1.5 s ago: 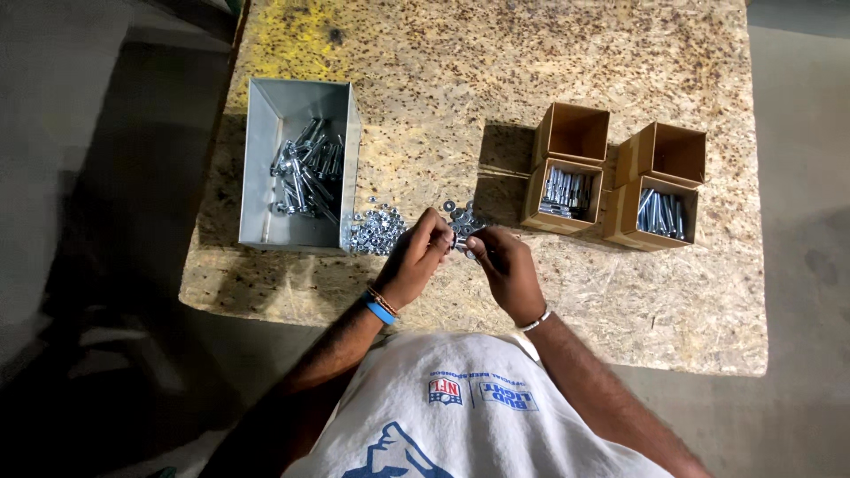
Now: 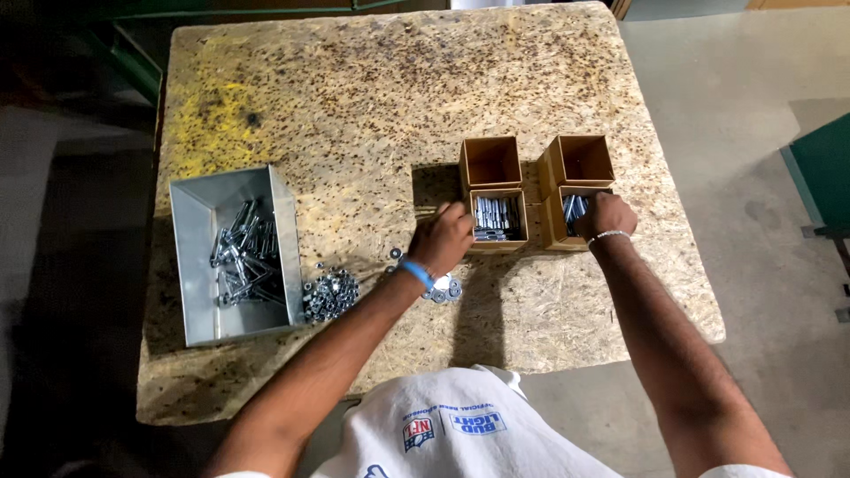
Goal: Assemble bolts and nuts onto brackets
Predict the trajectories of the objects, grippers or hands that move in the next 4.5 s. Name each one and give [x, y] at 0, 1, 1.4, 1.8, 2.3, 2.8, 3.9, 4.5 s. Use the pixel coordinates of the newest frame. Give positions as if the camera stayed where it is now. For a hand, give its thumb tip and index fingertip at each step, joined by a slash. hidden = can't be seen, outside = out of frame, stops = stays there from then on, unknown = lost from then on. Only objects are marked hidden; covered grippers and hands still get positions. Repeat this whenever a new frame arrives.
steel anchor sleeve: hidden [477, 199] [429, 252] [422, 284] [430, 296] [479, 291] [473, 303] [453, 302]
steel bolt: hidden hidden hidden [529, 232] [459, 293] [474, 287] [466, 297] [449, 298]
steel washer: hidden hidden hidden hidden hidden hidden [433, 276] [440, 293]
left hand: [473, 237]/[467, 232] [471, 206]/[480, 198] [425, 224]/[434, 230] [435, 284]/[434, 264] [444, 303]/[445, 288] [429, 285]/[418, 264] [435, 277]/[434, 274] [440, 299]/[442, 293]
right hand: [588, 220]/[595, 217] [590, 206]/[591, 208] [594, 201]/[597, 205] [551, 233]/[538, 229] [464, 292]/[462, 294] [474, 280]/[474, 282] [466, 291]/[468, 291] [447, 292]/[447, 291]

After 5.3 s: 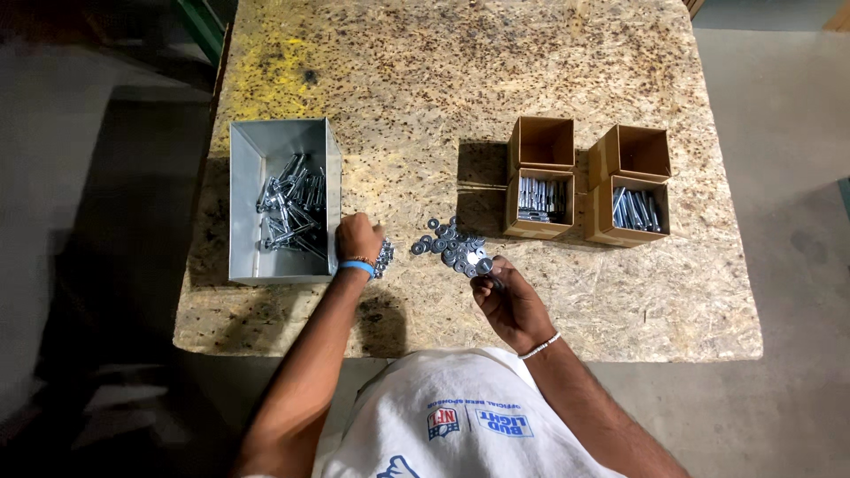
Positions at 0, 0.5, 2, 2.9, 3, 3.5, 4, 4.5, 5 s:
steel anchor sleeve: [495, 281] [486, 268] [479, 265] [415, 272] [355, 237] hidden hidden hidden hidden
steel bolt: [491, 276] [481, 267] [474, 264] [415, 272] [355, 237] hidden hidden hidden hidden
steel washer: [485, 267] [474, 267] [466, 263] [394, 262] hidden hidden hidden hidden hidden
steel hex nut: hidden [470, 264] [461, 261] [390, 260] hidden hidden hidden hidden hidden
left hand: [382, 231]/[376, 233] [464, 268]/[473, 250] [450, 255]/[453, 260] [393, 261]/[396, 254] [348, 247]/[346, 237] [311, 228]/[305, 223] [465, 239]/[467, 238] [499, 227]/[499, 224] [522, 218]/[526, 206]
right hand: [490, 273]/[492, 269] [481, 271]/[485, 266] [472, 268]/[476, 264] [442, 268]/[446, 254] [455, 260]/[459, 247] [567, 232]/[573, 229] [630, 214]/[637, 211] [608, 217]/[618, 218] [603, 218]/[627, 223]

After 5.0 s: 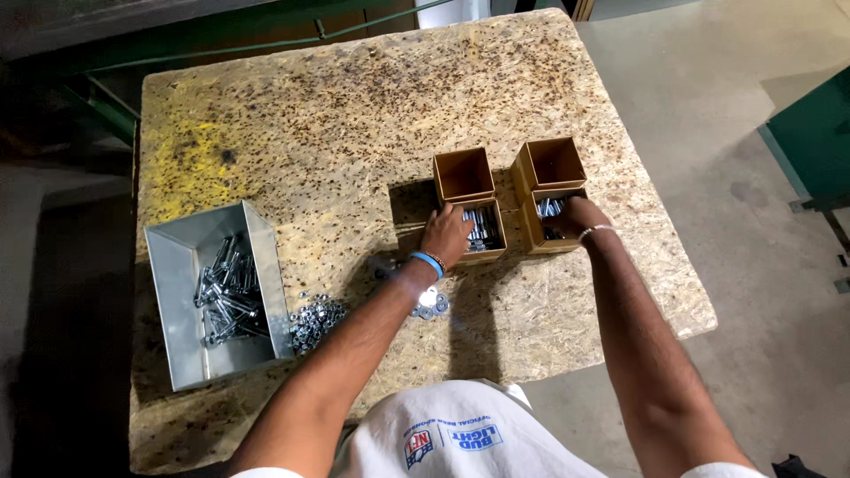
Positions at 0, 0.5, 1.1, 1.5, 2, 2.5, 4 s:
steel bolt: hidden [567, 242] [445, 309] [426, 346] [455, 327] [438, 320] [427, 300]
steel anchor sleeve: hidden [459, 214] [406, 316] [416, 348] [461, 334] [444, 328] [434, 305]
steel washer: hidden hidden hidden hidden [379, 294] [378, 294] [423, 295]
left hand: [466, 241]/[466, 230] [461, 205]/[460, 211] [429, 319]/[428, 302] [425, 349]/[430, 324] [379, 309]/[372, 302] [380, 304]/[376, 299] [322, 280]/[315, 275]
right hand: [538, 226]/[564, 224] [583, 244]/[581, 244] [457, 313]/[453, 309] [431, 335]/[421, 330] [451, 322]/[450, 325] [439, 319]/[439, 319] [432, 299]/[431, 300]

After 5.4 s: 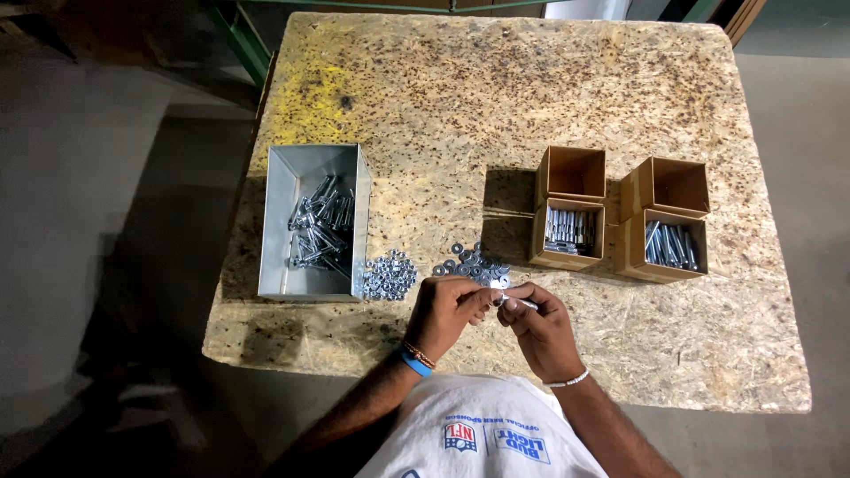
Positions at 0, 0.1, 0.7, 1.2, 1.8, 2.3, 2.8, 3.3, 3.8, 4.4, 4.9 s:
steel bolt: [514, 300] [515, 299] [512, 298] [510, 297] [510, 293] [508, 291] [479, 295] [463, 292] [441, 275] [308, 219] hidden
steel anchor sleeve: [521, 303] [522, 300] [519, 299] [518, 298] [518, 295] [517, 293] [485, 297] [469, 293] [441, 275] hidden hidden
steel washer: [502, 297] [501, 297] [493, 293] [494, 295] [495, 290] [493, 287] [470, 292] [459, 292] [414, 266] hidden hidden
steel hex nut: [497, 296] [495, 296] [488, 292] [488, 294] [492, 287] [490, 285] [466, 293] [454, 291] hidden hidden hidden
left hand: [495, 292]/[495, 296] [496, 294]/[494, 295] [498, 302]/[489, 288] [491, 300]/[489, 284] [490, 291]/[496, 272] [487, 286]/[489, 281] [472, 300]/[476, 284] [451, 286]/[445, 297] [407, 269]/[411, 268] [305, 230]/[308, 220] [447, 253]/[452, 242]
right hand: [504, 301]/[502, 298] [505, 301]/[503, 294] [501, 301]/[502, 294] [500, 297]/[499, 292] [502, 291]/[497, 289] [501, 292]/[497, 287] [486, 293]/[481, 295] [467, 290]/[467, 296] [477, 280]/[472, 275] [686, 251]/[695, 249] [675, 247]/[676, 244]

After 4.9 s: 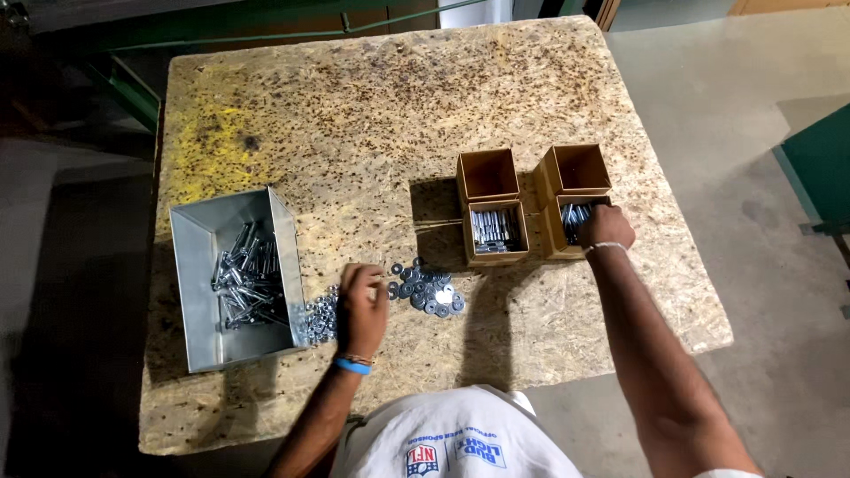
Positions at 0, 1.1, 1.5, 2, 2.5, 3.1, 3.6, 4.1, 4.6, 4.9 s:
steel bolt: hidden [580, 287] [556, 284] [478, 308] [453, 319] [481, 321] [478, 316] [450, 305] stops
steel anchor sleeve: hidden hidden [478, 228] [435, 312] [445, 319] [484, 326] [481, 321] [455, 313] stops
left hand: [379, 283]/[381, 272] [482, 231]/[479, 234] [483, 237]/[487, 223] [456, 316]/[454, 304] [466, 323]/[455, 301] [422, 299]/[408, 291] [413, 291]/[409, 297] [436, 305]/[441, 293] [370, 305]/[361, 302] [363, 300]/[354, 303]
right hand: [590, 225]/[590, 222] [588, 294]/[567, 288] [560, 285]/[540, 276] [474, 311]/[473, 311] [466, 314]/[459, 317] [491, 318]/[480, 315] [484, 315]/[481, 315] [452, 305]/[453, 309] stops

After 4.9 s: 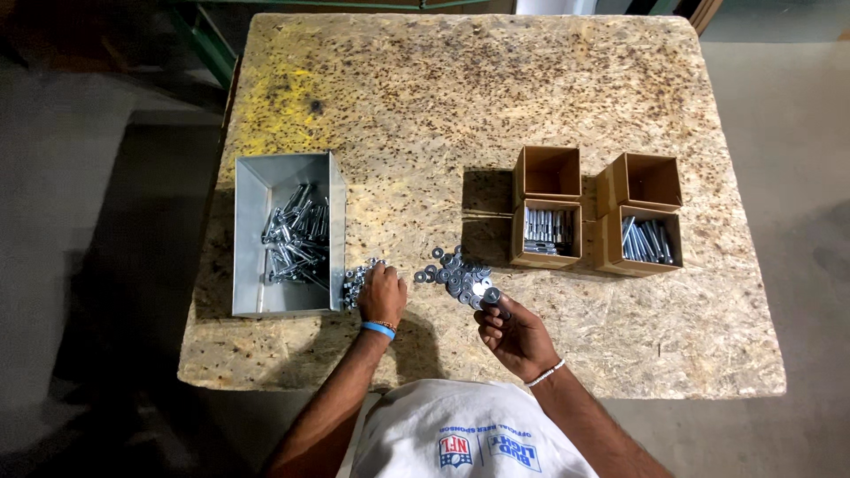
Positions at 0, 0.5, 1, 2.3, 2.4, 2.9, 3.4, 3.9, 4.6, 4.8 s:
steel bolt: [497, 301] [489, 303] [489, 298] [494, 296] [486, 293] [463, 304] [392, 277] [289, 258] hidden hidden
steel anchor sleeve: [502, 309] [492, 308] [492, 304] [504, 300] [493, 297] [440, 287] [392, 277] hidden hidden hidden
steel washer: [491, 295] [485, 296] [483, 295] [478, 291] [479, 291] [459, 303] hidden hidden hidden hidden
left hand: [403, 280]/[394, 281] [483, 300]/[472, 293] [481, 297]/[481, 291] [469, 297]/[471, 294] [461, 298]/[470, 295] [453, 304]/[451, 304] [374, 271]/[378, 271] [301, 252]/[291, 254] [426, 257]/[427, 260] [458, 261]/[457, 263]
right hand: [499, 297]/[496, 303] [495, 298]/[495, 302] [493, 299]/[490, 298] [485, 296]/[484, 297] [484, 296]/[483, 300] [469, 301]/[471, 314] [454, 290]/[447, 290] [585, 258]/[585, 256] [634, 230]/[637, 229] [635, 225]/[636, 226]

